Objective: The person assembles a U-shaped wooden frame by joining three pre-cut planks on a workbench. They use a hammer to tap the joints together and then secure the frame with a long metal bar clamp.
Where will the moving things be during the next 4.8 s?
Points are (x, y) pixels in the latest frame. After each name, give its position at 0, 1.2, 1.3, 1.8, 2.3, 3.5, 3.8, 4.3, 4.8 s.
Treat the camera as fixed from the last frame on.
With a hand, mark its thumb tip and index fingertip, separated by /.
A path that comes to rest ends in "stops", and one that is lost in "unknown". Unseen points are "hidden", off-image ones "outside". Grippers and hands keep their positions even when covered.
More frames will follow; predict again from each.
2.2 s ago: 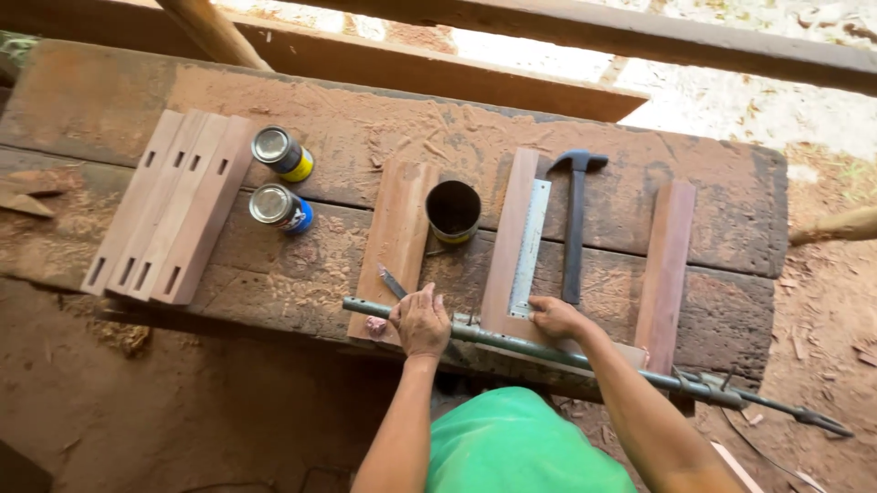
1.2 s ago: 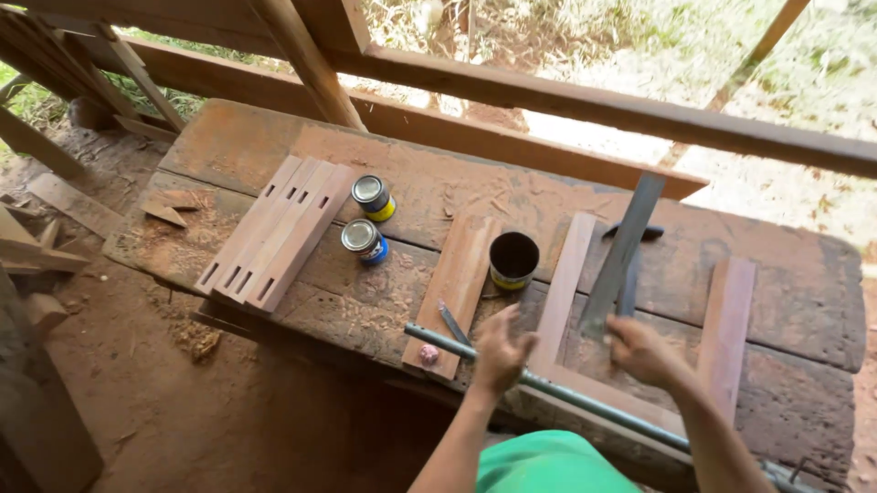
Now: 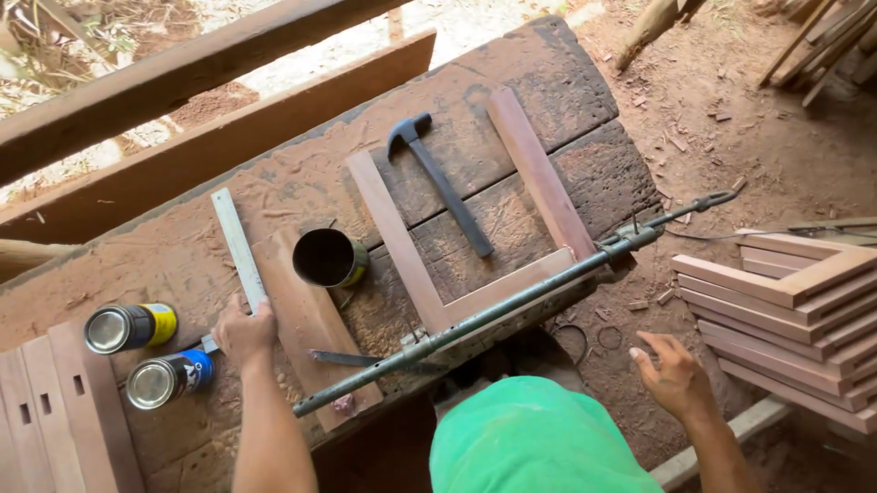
metal try square: (245, 267) (245, 293) stops
flat hacksaw blade scraper: (363, 362) (359, 373) (356, 377) (429, 413) (676, 336) (622, 193) (612, 168) (537, 171) (535, 177)
left hand: (261, 302)/(241, 299) (386, 383)/(391, 384) (381, 385)/(387, 390) (460, 413)/(455, 418) (507, 345)/(488, 318) (503, 329)/(485, 322) (503, 333)/(485, 327) (501, 335)/(487, 326) (492, 332)/(492, 324)
right hand: (641, 353)/(642, 331) (493, 347)/(480, 336) (506, 334)/(494, 323) (491, 372)/(464, 352) (662, 317)/(655, 304) (599, 231)/(591, 236) (585, 207)/(577, 204) (549, 224)/(547, 220) (549, 226)/(551, 223)

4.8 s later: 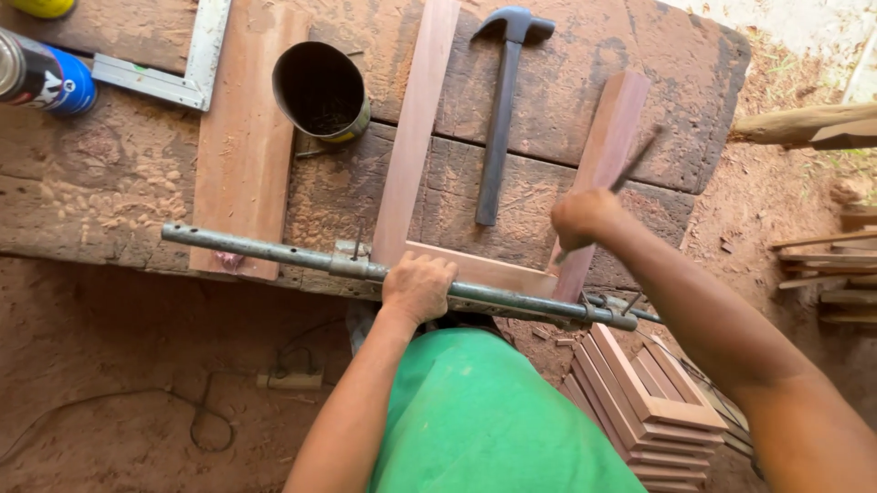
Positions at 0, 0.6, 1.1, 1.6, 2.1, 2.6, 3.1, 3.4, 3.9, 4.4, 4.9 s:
flat hacksaw blade scraper: (612, 188) (610, 199) (619, 199) (381, 223) (141, 210) (196, 204) (189, 214) (177, 213) stops
claw hammer: (502, 110) (502, 110) (502, 110) (502, 110) (502, 110) (502, 110) (510, 118) (504, 110) (548, 224) (516, 373) (521, 376)
left hand: (439, 284)/(446, 277) (436, 283)/(443, 275) (446, 289)/(448, 268) (368, 277)/(368, 244) (116, 248)/(117, 229) (179, 224)/(180, 198) (139, 229)/(130, 197) (169, 263)/(151, 236) (343, 95)/(345, 95) (382, 70)/(366, 41) (352, 69)/(348, 68)
right hand: (575, 242)/(577, 239) (571, 241)/(574, 242) (568, 236)/(574, 232) (417, 251)/(421, 202) (545, 306)/(553, 291) (555, 357)/(563, 346) (484, 214)/(509, 188) (481, 200)/(510, 176) (503, 295)/(506, 279) (483, 396)/(476, 395) (490, 402)/(489, 398)

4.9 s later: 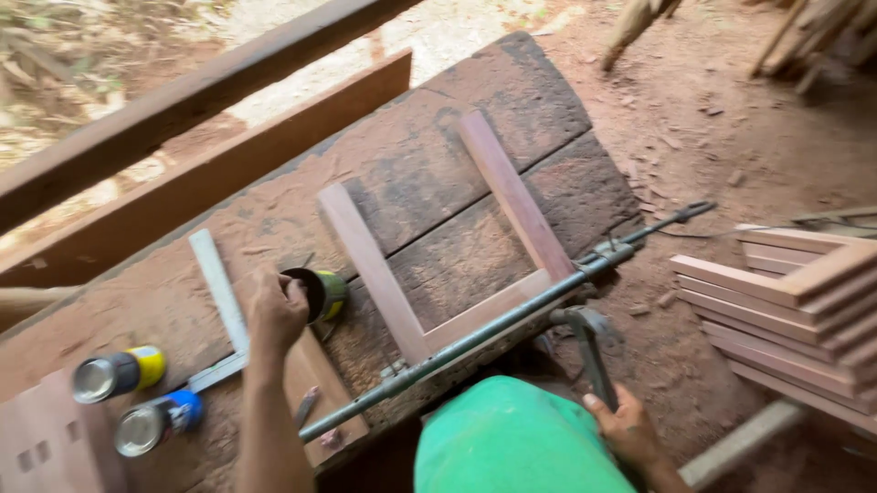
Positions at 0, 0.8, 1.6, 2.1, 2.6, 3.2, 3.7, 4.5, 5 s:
claw hammer: (593, 360) (836, 290) (677, 332) (665, 326) (654, 315) outside outside (691, 341) (825, 387)
left hand: (292, 285)/(290, 286) (513, 279)/(513, 273) (545, 268)/(542, 266) (547, 269)/(544, 267) (553, 271)/(551, 267) (531, 322)/(496, 276) (511, 316)/(501, 286) (518, 326)/(501, 288) (512, 316)/(501, 287)
right hand: (591, 402)/(592, 400) (717, 350)/(708, 311) (643, 381)/(646, 385) (635, 365)/(637, 368) (612, 354)/(617, 352) (727, 368)/(733, 363) (711, 360)/(718, 362) (626, 348)/(641, 354) (735, 360)/(740, 359)

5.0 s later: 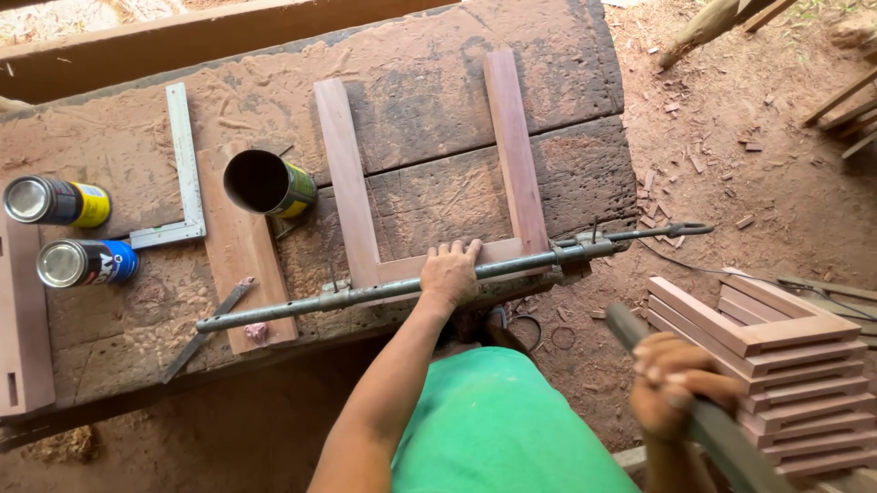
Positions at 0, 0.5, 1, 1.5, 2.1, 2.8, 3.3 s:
claw hammer: (713, 425) (729, 427) (621, 312) (572, 280) (578, 279) (662, 310) (638, 290)
right hand: (659, 377)/(665, 378) (620, 351)/(631, 352) (569, 324)/(581, 332) (548, 310)/(554, 324) (551, 305)/(560, 320) (587, 307)/(592, 319) (581, 307)/(587, 317)

